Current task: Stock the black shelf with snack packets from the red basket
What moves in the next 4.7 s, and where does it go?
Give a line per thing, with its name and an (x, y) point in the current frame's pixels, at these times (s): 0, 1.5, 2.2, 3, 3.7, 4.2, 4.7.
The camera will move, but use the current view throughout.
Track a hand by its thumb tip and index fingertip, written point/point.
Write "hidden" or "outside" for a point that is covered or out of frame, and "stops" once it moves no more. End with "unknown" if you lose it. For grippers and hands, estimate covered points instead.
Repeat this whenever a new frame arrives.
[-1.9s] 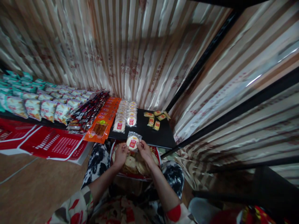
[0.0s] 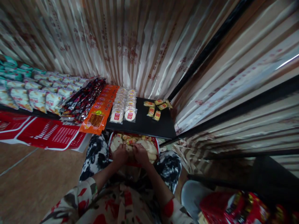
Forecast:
round white rice cracker packet: (129, 149) (129, 138) (131, 120) stops
round white rice cracker packet: hidden hidden hidden hidden (140, 145) (137, 145) (130, 141)
left hand: (125, 151)/(127, 145) (126, 136)/(124, 134) (126, 125)/(128, 118) (127, 130)/(131, 125) (138, 154)/(140, 145) (134, 145)/(135, 141) unknown
right hand: (135, 147)/(132, 145) (134, 135)/(132, 137) (134, 120)/(134, 121) (138, 122)/(138, 121) (146, 145)/(145, 143) (141, 142)/(140, 137) (135, 140)/(134, 130)

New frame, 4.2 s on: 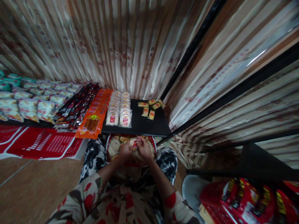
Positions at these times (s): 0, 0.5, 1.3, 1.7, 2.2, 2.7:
round white rice cracker packet: (135, 145) (128, 142) (120, 134) (124, 129) (128, 121) (128, 121)
right hand: (138, 142)/(137, 137) (132, 140)/(130, 131) (120, 137)/(122, 134) (124, 131)/(125, 132) (128, 124)/(130, 123) (129, 124)/(135, 118)

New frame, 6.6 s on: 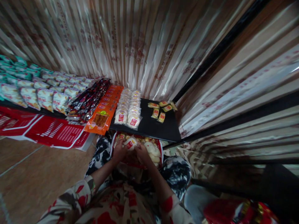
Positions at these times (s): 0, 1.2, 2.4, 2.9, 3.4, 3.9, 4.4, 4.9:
round white rice cracker packet: (130, 144) (122, 122) (121, 119) stops
round white rice cracker packet: hidden hidden hidden hidden (121, 145) (122, 147) (122, 143) (128, 139)
left hand: (125, 146)/(126, 140) (120, 127)/(116, 119) (121, 124)/(119, 115) (120, 127)/(121, 120) (118, 149)/(120, 143) (122, 151)/(124, 144) (123, 141)/(123, 138) (128, 141)/(127, 138)
right hand: (135, 147)/(133, 146) (125, 125)/(128, 116) (134, 124)/(136, 114) (129, 138)/(127, 132) (123, 151)/(121, 143) (124, 145)/(122, 141) (130, 143)/(130, 137) (130, 143)/(131, 142)

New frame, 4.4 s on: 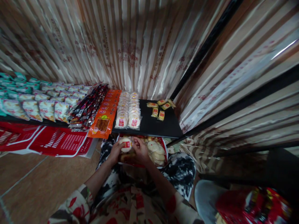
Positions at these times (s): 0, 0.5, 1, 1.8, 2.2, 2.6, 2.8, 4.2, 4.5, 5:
round white rice cracker packet: (126, 145) (131, 140) (134, 125) (134, 124) (126, 121) (125, 122) stops
round white rice cracker packet: hidden hidden hidden hidden hidden hidden hidden (152, 145) (150, 146) (146, 145)
left hand: (126, 143)/(127, 140) (131, 142)/(130, 139) (130, 128)/(122, 119) (130, 126)/(122, 116) (125, 129)/(120, 121) (120, 126)/(117, 120) (121, 126)/(119, 121) (137, 157)/(141, 153) (140, 154)/(142, 147) (142, 150)/(140, 139)
right hand: (134, 143)/(133, 138) (134, 144)/(134, 143) (138, 129)/(138, 127) (137, 126)/(137, 125) (131, 123)/(131, 121) (129, 124)/(129, 124) (129, 123)/(129, 122) (155, 149)/(152, 146) (155, 147)/(154, 145) (150, 143)/(149, 143)

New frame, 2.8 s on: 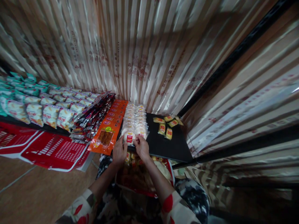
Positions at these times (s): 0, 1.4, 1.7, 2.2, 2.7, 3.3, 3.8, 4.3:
round white rice cracker packet: hidden (157, 167) (155, 169) (151, 167) (142, 162) (127, 141) (128, 139) (128, 136)
left hand: (126, 142)/(124, 136) (140, 181)/(145, 176) (144, 179)/(147, 169) (147, 173)/(145, 159) (137, 165)/(136, 159) (126, 145)/(121, 137) (128, 144)/(126, 134) (128, 141)/(126, 132)
right hand: (134, 140)/(134, 138) (160, 173)/(157, 169) (161, 171)/(160, 169) (157, 168)/(155, 166) (149, 164)/(146, 163) (132, 143)/(131, 147) (136, 140)/(136, 141) (141, 136)/(143, 128)

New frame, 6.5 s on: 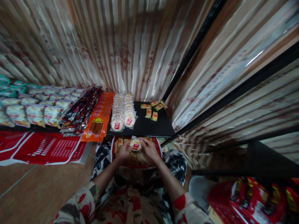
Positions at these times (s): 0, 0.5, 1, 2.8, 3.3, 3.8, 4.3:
round white rice cracker packet: (135, 145) (135, 132) (130, 124) stops
round white rice cracker packet: hidden hidden hidden (139, 156) (139, 156) (137, 149) (127, 142)
left hand: (132, 147)/(133, 144) (129, 136)/(128, 130) (126, 133)/(129, 127) (135, 158)/(137, 155) (135, 153)/(137, 156) (132, 145)/(133, 144) (123, 139)/(122, 135)
right hand: (141, 141)/(138, 139) (138, 135)/(137, 133) (134, 126)/(134, 125) (143, 162)/(141, 156) (139, 159)/(139, 155) (140, 151)/(138, 148) (129, 142)/(129, 142)

